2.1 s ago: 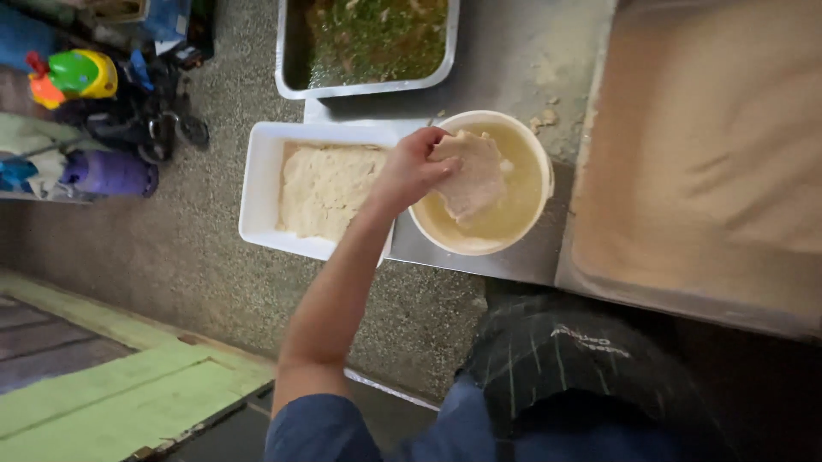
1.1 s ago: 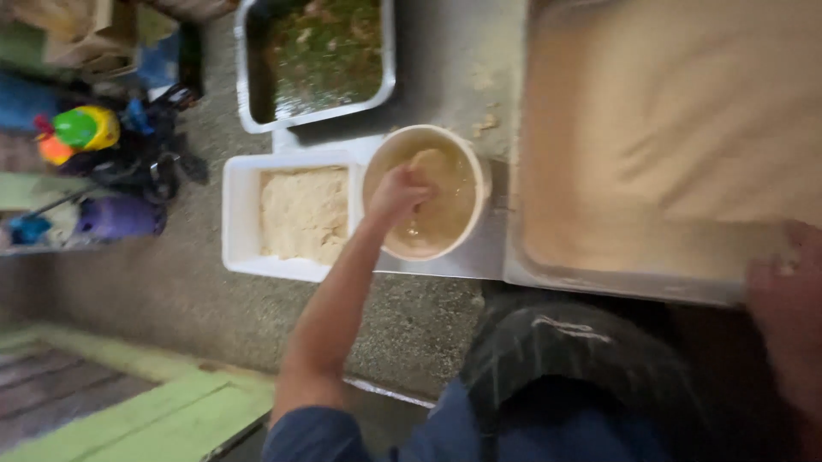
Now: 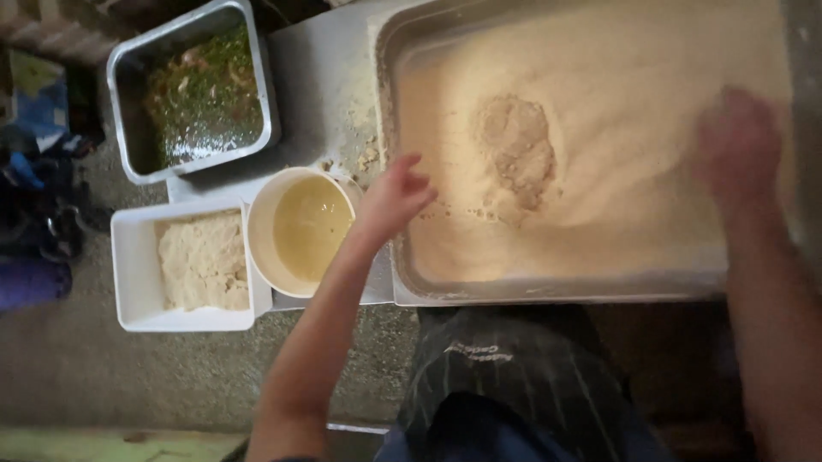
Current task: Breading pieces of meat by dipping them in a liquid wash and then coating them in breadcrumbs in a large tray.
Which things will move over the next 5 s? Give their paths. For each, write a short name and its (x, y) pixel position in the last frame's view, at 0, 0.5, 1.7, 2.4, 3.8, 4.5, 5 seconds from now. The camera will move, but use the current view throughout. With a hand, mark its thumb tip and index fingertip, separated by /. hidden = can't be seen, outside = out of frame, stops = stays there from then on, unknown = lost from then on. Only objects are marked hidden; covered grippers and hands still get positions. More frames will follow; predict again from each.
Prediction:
thin meat cutlet: (518, 148) hidden hidden hidden (510, 169) (534, 187) hidden
left hand: (436, 190)/(419, 157) (387, 292)/(378, 280) (416, 253)/(399, 254) (414, 252)/(395, 254) (411, 249)/(398, 255) (414, 251)/(397, 248) (409, 245)/(392, 247)
right hand: (706, 129)/(732, 95) (502, 125)/(510, 79) (487, 215)/(469, 170) (470, 167)/(452, 123) (532, 148)/(518, 139) (540, 102)/(551, 110) (469, 193)/(455, 141)

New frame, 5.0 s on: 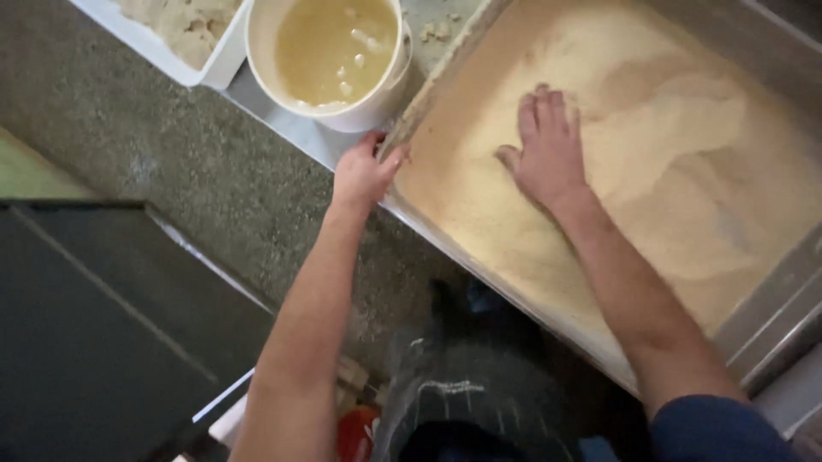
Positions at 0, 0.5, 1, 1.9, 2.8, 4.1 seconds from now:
thin meat cutlet: hidden hidden hidden hidden (530, 176) outside
left hand: (407, 149)/(386, 139) (406, 152)/(386, 142) (408, 147)/(385, 138) (402, 146)/(385, 147) (405, 157)/(384, 155) (383, 133)/(354, 142)
right hand: (494, 151)/(525, 95) (464, 174)/(494, 125) (487, 216)/(499, 166) (504, 129)/(535, 69) (529, 166)/(529, 144) outside

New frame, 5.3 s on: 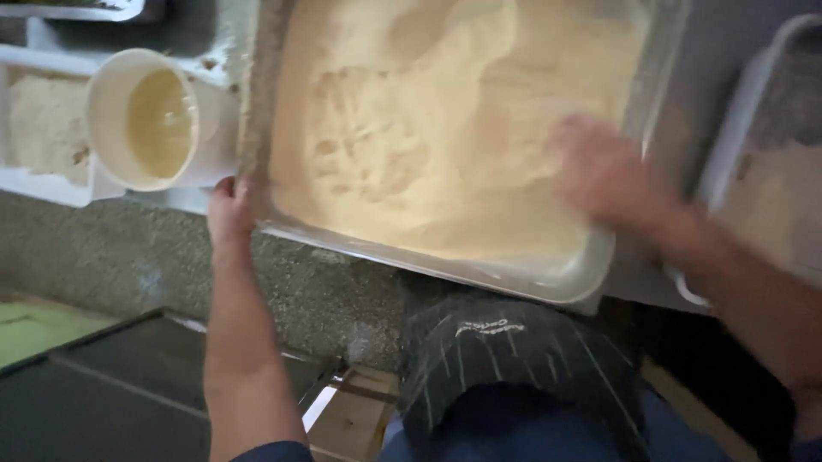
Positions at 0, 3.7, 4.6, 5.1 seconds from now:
thin meat cutlet: hidden outside (181, 135) (186, 122)
left hand: (247, 178)/(242, 182) outside (165, 107)/(173, 102) (175, 123)/(175, 113)
right hand: (564, 175)/(552, 153) (436, 239)/(439, 215) (417, 238)/(429, 210) unknown

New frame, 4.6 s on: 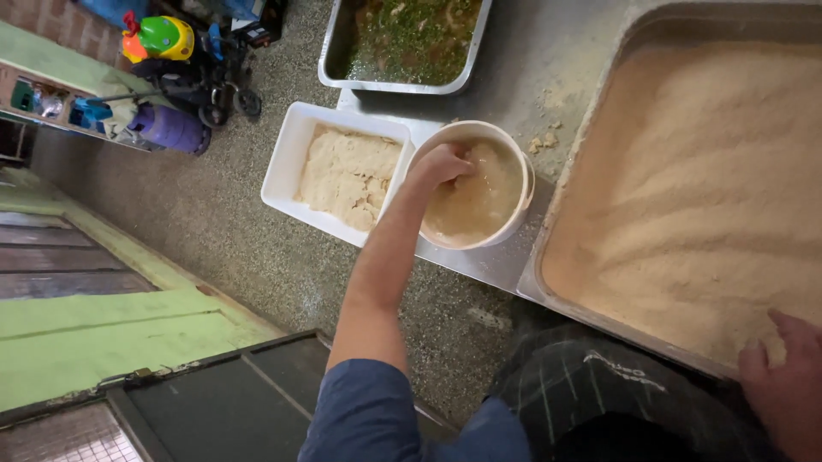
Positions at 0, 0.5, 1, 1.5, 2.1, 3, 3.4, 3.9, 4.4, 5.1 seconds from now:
thin meat cutlet: (465, 193) (475, 181) (599, 152) (765, 182) (753, 171) (740, 168) (741, 166) (741, 166) hidden hidden
left hand: (473, 168)/(473, 163) (477, 183)/(474, 173) (593, 172)/(586, 161) (710, 160)/(702, 124) (742, 222)/(739, 221) (772, 198)/(767, 190) (759, 261)/(789, 202) (814, 253)/(800, 176) (587, 271)/(560, 230) (572, 248)/(540, 218)

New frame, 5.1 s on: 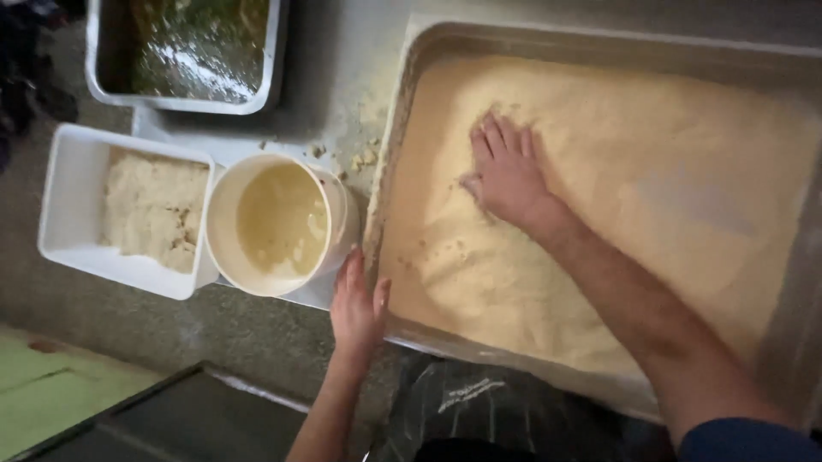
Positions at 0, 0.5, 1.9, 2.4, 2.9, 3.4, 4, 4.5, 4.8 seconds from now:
thin meat cutlet: hidden hidden hidden (510, 162) (515, 183) (516, 212) stops
right hand: (461, 172)/(474, 117) (453, 220)/(460, 167) (465, 207)/(480, 147) (514, 123)/(523, 118) (526, 176)/(549, 163) (584, 242)/(565, 224) (631, 101)/(629, 81) (548, 187)/(556, 171) (532, 198)/(537, 184)

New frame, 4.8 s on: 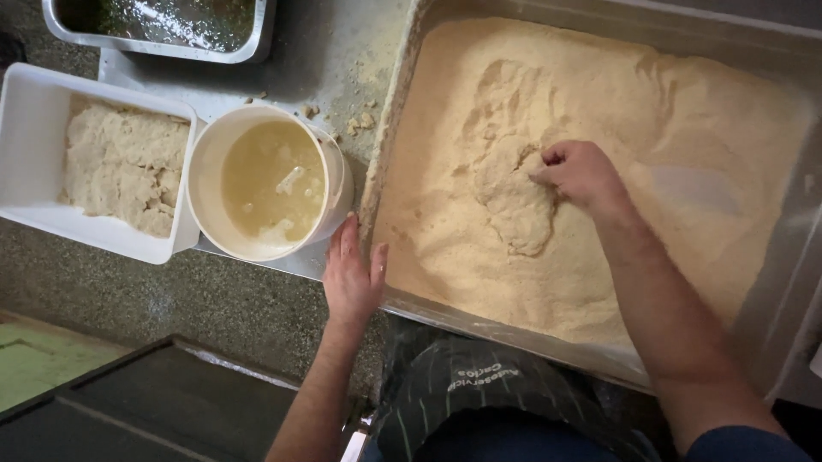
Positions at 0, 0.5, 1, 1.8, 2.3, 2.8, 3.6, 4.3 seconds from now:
thin meat cutlet: (518, 196) (521, 188) (525, 187) (521, 185) (526, 193) (535, 200) hidden hidden
left hand: (385, 246)/(354, 216) (413, 244)/(394, 209) (522, 153)/(516, 148) (523, 144)/(525, 144) (518, 159)/(528, 129) (530, 189)/(509, 137) (381, 249)/(351, 216) (379, 250)/(350, 221)
right hand: (535, 179)/(540, 165) (524, 163)/(531, 143) (530, 157)/(537, 148) (534, 175)/(526, 142) (549, 162)/(542, 133) (607, 102)/(606, 100) (481, 182)/(488, 128) (485, 221)/(494, 170)

